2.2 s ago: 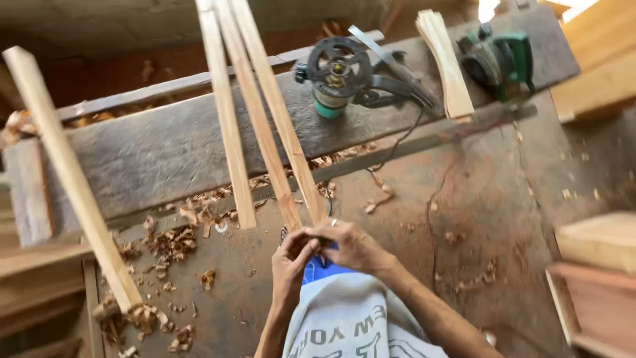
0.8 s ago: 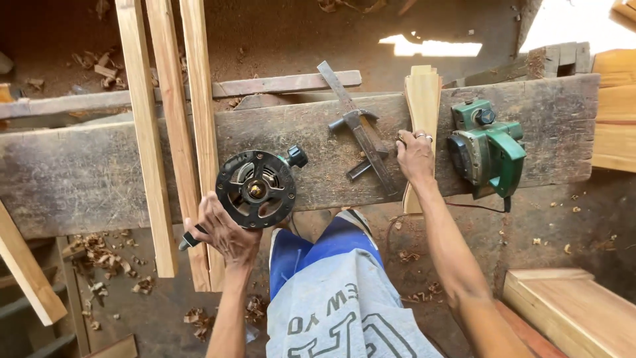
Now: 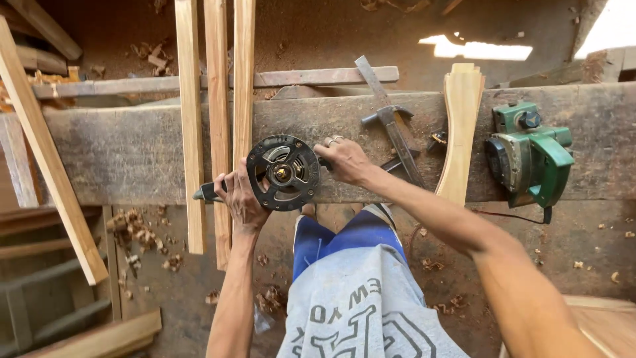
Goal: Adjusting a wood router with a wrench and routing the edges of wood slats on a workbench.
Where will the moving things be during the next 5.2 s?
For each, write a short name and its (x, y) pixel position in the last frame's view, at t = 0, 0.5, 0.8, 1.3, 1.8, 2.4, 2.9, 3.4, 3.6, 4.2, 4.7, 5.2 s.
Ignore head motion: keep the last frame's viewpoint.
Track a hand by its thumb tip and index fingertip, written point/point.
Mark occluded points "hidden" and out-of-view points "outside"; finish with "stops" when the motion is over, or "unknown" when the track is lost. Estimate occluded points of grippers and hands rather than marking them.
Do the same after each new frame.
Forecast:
green and black wood router: (281, 175) (268, 138) (266, 128) (266, 128) (266, 131) (281, 139) (276, 146) (272, 134) (274, 134) (267, 138) (270, 145) (272, 151)
left hand: (264, 181)/(242, 160) (258, 129)/(233, 100) (254, 115)/(239, 95) (257, 123)/(234, 92) (252, 131)/(225, 87) (285, 157)/(259, 95) (273, 139)/(245, 107) (274, 127)/(239, 96) (281, 138)/(243, 87) (277, 137)/(255, 91) (285, 147)/(266, 98) (279, 167)/(258, 107)
right hand: (328, 165)/(319, 151) (320, 134)/(319, 110) (326, 131)/(337, 115) (302, 243)/(287, 242) (342, 221)/(330, 225) (339, 112)/(343, 107) (321, 107)/(330, 75) (330, 129)/(326, 129) (305, 155)/(308, 130) (334, 131)/(338, 105) (342, 122)/(334, 127) (343, 124)/(342, 127)

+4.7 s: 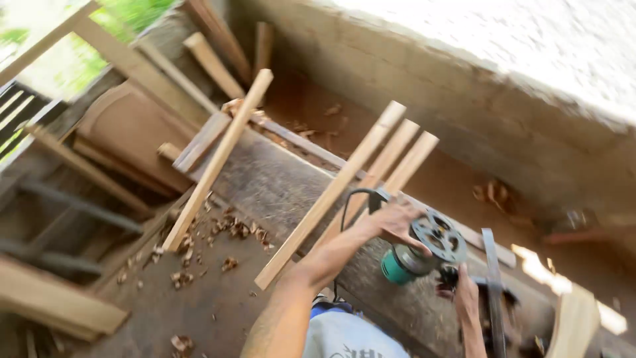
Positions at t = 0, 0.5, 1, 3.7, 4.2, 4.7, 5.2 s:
green and black wood router: (419, 249) (406, 255) (416, 242) hidden hidden hidden hidden
left hand: (424, 257)/(424, 215) (408, 268)/(414, 217) (395, 244)/(420, 208) unknown
right hand: (461, 267)/(448, 266) (453, 269)/(447, 271) (433, 262)/(428, 267) unknown

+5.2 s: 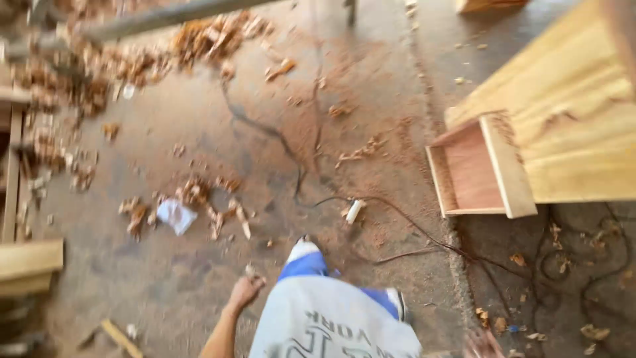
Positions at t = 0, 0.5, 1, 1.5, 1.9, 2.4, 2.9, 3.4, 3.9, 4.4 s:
black open-end wrench: hidden (301, 85) outside outside outside outside outside outside outside outside
left hand: (265, 280)/(261, 279) (223, 179)/(216, 173) (145, 1)/(138, 0) outside outside outside outside outside stops
right hand: (491, 328)/(476, 316) (320, 98)/(307, 92) outside outside outside outside outside outside outside outside

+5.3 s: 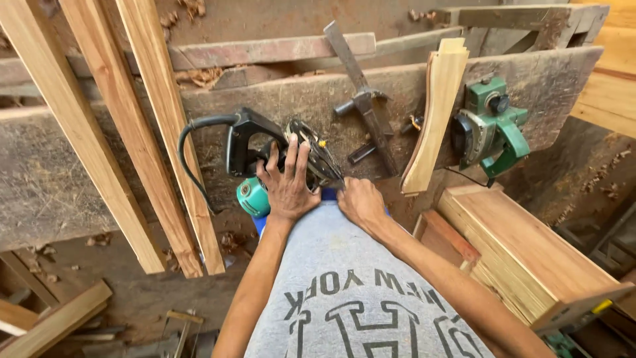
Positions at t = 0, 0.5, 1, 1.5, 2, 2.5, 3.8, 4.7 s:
green and black wood router: (278, 164) (280, 163) (283, 157) (283, 167) (274, 167) (283, 170) (280, 173) (284, 177)
black open-end wrench: (336, 177) (336, 178) (336, 165) (357, 177) (350, 176) (344, 175) hidden (366, 186)
right hand: (341, 193)/(348, 191) (346, 193)/(349, 190) (344, 174)/(342, 164) (369, 199)/(369, 192) (293, 151)/(298, 145) (359, 189)/(359, 189) (298, 173)/(303, 164) (379, 200)/(379, 194)

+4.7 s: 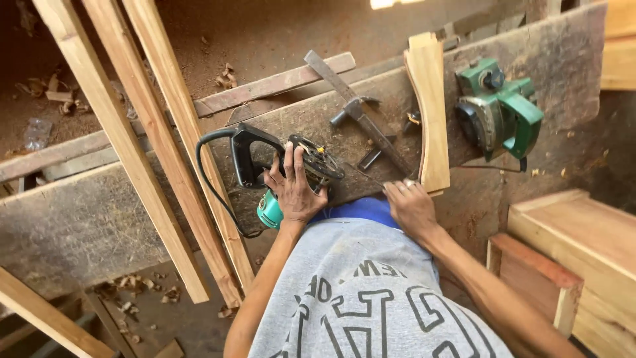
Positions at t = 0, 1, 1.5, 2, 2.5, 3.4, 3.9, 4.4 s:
black open-end wrench: (370, 177) (347, 163) (358, 174) (318, 166) (353, 168) (323, 164) (344, 161) (342, 164)
right hand: (385, 188)/(385, 182) (363, 171)/(363, 170) (375, 188)/(377, 187) (331, 172)/(337, 171) (370, 186)/(369, 183) (342, 173)/(347, 175) (365, 166)/(365, 167) (360, 174)/(365, 176)

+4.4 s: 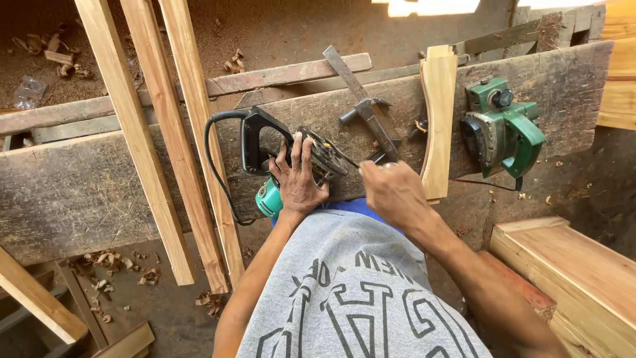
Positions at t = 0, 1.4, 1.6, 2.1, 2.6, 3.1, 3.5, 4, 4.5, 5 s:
black open-end wrench: (349, 161) (353, 167) (333, 164) (334, 166) (350, 166) (352, 164) (356, 160) (325, 160) (347, 162) (368, 163)
right hand: (366, 172)/(369, 176) (373, 183)/(374, 185) (348, 174)/(351, 174) (354, 181)/(353, 176) (369, 181)/(366, 176) (374, 182)/(373, 176) (373, 176)/(378, 180) (344, 172)/(346, 172) (367, 181)/(362, 173) (379, 183)/(384, 187)

